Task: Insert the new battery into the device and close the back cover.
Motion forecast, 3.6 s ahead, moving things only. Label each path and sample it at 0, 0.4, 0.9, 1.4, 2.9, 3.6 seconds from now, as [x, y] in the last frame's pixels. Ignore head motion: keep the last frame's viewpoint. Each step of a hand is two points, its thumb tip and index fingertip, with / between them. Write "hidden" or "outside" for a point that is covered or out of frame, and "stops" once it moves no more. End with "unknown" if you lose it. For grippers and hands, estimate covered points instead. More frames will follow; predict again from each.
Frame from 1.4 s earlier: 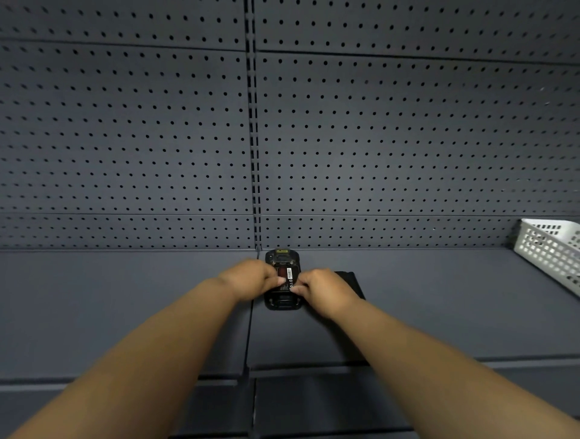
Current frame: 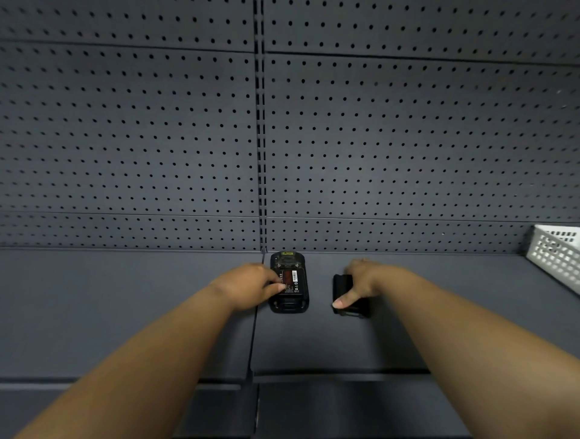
black back cover: [350, 295] [332, 267] [291, 271] [290, 278] [290, 284] [289, 283]
left hand: [282, 284]/[278, 284] [280, 285]/[278, 279] [283, 299]/[281, 260] [282, 305]/[288, 260] [279, 309]/[290, 276] [279, 309]/[285, 259]
right hand: [332, 306]/[348, 279] [336, 248]/[330, 244] [299, 253]/[295, 249] [296, 270]/[296, 258] [293, 277]/[299, 262] [294, 275]/[300, 262]

